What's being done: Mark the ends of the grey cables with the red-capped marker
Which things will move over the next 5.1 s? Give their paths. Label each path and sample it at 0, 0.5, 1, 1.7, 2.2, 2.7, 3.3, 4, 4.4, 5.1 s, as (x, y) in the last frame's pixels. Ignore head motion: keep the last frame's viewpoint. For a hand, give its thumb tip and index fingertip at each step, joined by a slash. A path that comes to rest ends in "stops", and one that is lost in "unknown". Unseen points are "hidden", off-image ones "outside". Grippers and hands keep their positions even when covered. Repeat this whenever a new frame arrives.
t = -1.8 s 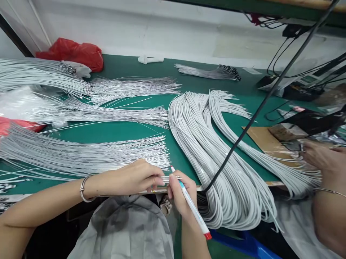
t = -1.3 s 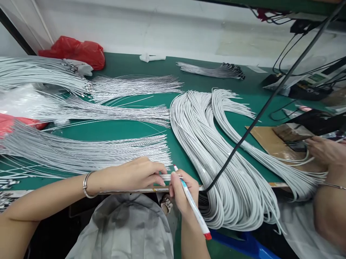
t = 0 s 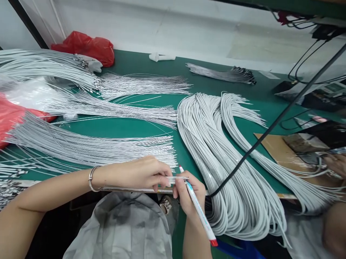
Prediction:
red-capped white marker: (198, 207) (198, 207) (200, 210) (197, 207) (197, 209) (197, 205) (197, 204) (203, 211) (206, 202) (199, 200)
small bunch of thin grey cables: (172, 179) (171, 183) (172, 174) (171, 182) (170, 183) (171, 180) (172, 180) (172, 174) (164, 179) (166, 179)
left hand: (169, 183)/(165, 192) (172, 184)/(164, 194) (172, 178)/(163, 189) (171, 185)/(160, 193) (169, 186)/(160, 196) (172, 184)/(159, 189) (173, 183)/(166, 194) (176, 179)/(165, 188) (167, 183)/(159, 189) (167, 183)/(160, 189)
right hand: (175, 177)/(176, 191) (175, 176)/(176, 194) (186, 178)/(184, 166) (173, 177)/(176, 191) (172, 178)/(176, 195) (173, 176)/(177, 191) (177, 176)/(174, 187) (197, 186)/(188, 161) (190, 177)/(186, 179) (179, 178)/(177, 186)

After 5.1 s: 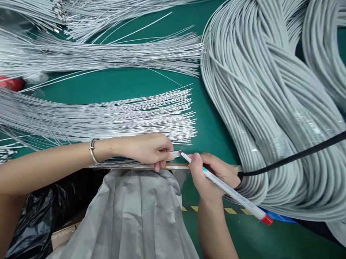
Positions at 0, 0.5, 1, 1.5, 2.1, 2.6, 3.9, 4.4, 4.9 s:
red-capped white marker: (226, 188) (230, 190) (233, 192) (232, 191) (236, 191) (237, 190) (252, 209) (245, 215) (231, 225)
small bunch of thin grey cables: (173, 155) (173, 155) (174, 155) (173, 155) (174, 155) (173, 154) (181, 157) (119, 176) hidden
left hand: (175, 159)/(165, 168) (176, 159)/(166, 168) (176, 160)/(165, 168) (176, 160)/(165, 167) (176, 160)/(166, 168) (175, 158)/(168, 166) (185, 163)/(169, 174) (246, 240)/(215, 221) unknown
right hand: (193, 154)/(189, 165) (195, 154)/(191, 168) (195, 156)/(193, 173) (195, 156)/(195, 174) (199, 156)/(196, 173) (201, 155)/(194, 166) (231, 162)/(215, 154) unknown

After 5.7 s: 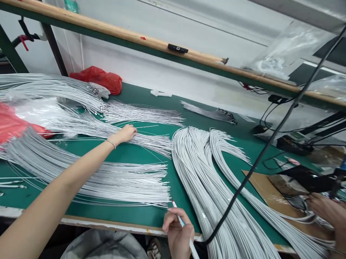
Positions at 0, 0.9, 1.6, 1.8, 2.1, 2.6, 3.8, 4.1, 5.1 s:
red-capped white marker: (187, 234) (192, 244) (187, 234) (207, 258) (182, 256) (191, 257) (193, 245) (191, 247) (187, 244)
small bunch of thin grey cables: (130, 135) (138, 164) (161, 207) (161, 202) (163, 202) (165, 205) (165, 214) stops
left hand: (138, 136)/(137, 133) (137, 166)/(129, 170) (158, 211)/(146, 217) (159, 206)/(153, 216) (163, 206)/(154, 216) (166, 209)/(160, 221) (167, 218)/(161, 222) (166, 219)/(158, 221) (162, 220)/(153, 229)
right hand: (191, 227)/(169, 212) (185, 219)/(171, 213) (178, 201)/(172, 202) (198, 215)/(198, 195) (177, 215)/(182, 192) (177, 220)/(180, 200) (170, 209)/(170, 227) (167, 212)/(169, 229) (166, 207)/(168, 228)

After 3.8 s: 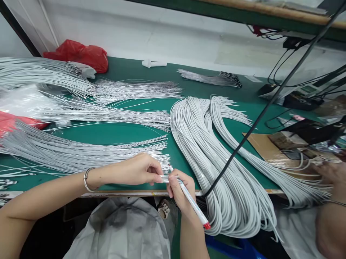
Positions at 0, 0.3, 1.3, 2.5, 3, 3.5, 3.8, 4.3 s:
red-capped white marker: (190, 198) (188, 200) (184, 198) (176, 203) (186, 206) (189, 201) (184, 198) (182, 210)
small bunch of thin grey cables: (164, 178) (163, 179) (162, 178) (165, 168) (166, 171) (165, 180) (164, 178) (165, 170)
left hand: (165, 181)/(160, 186) (164, 182)/(158, 185) (161, 183)/(153, 191) (167, 172)/(163, 183) (168, 177)/(160, 186) (163, 184)/(154, 193) (166, 184)/(155, 190) (166, 176)/(159, 187)
right hand: (168, 174)/(170, 188) (165, 176)/(169, 190) (164, 173)/(167, 189) (168, 174)/(175, 156) (171, 177)/(178, 159) (167, 176)/(172, 189) (165, 172)/(168, 188) (169, 179)/(168, 163)

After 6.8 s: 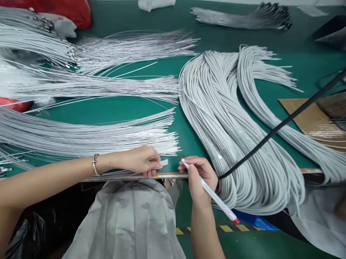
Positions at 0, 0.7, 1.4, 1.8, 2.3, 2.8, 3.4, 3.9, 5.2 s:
red-capped white marker: (210, 191) (202, 187) (205, 188) (207, 189) (208, 189) (208, 189) (204, 188) (201, 188) hidden
small bunch of thin grey cables: (162, 163) (164, 164) (164, 164) (164, 164) (164, 164) (163, 164) (163, 164) (163, 164) (110, 187)
left hand: (164, 169)/(155, 175) (164, 167)/(158, 175) (165, 168)/(158, 176) (165, 168)/(157, 176) (165, 168)/(157, 176) (165, 168)/(159, 172) (166, 166)/(160, 167) (166, 167)/(159, 167) (191, 219)/(196, 196)
right hand: (190, 164)/(187, 165) (179, 162)/(176, 171) (180, 163)/(177, 172) (180, 164)/(179, 178) (182, 164)/(180, 179) (183, 164)/(180, 177) (181, 163)/(176, 172) (180, 162)/(176, 173) unknown

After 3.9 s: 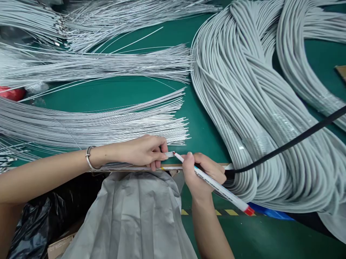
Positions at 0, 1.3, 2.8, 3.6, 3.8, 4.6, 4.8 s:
red-capped white marker: (214, 183) hidden (212, 176) (211, 179) (216, 186) (191, 216) (187, 217)
small bunch of thin grey cables: (168, 155) (103, 184) hidden hidden hidden hidden hidden
small bunch of thin grey cables: hidden hidden hidden (124, 134) (130, 160) (166, 168) (172, 166)
left hand: (171, 158)/(163, 158) (203, 238)/(211, 206) (127, 100)/(124, 99) (115, 136)/(120, 147) (119, 168)/(114, 177) (167, 175)/(143, 184) (173, 175)/(154, 185)

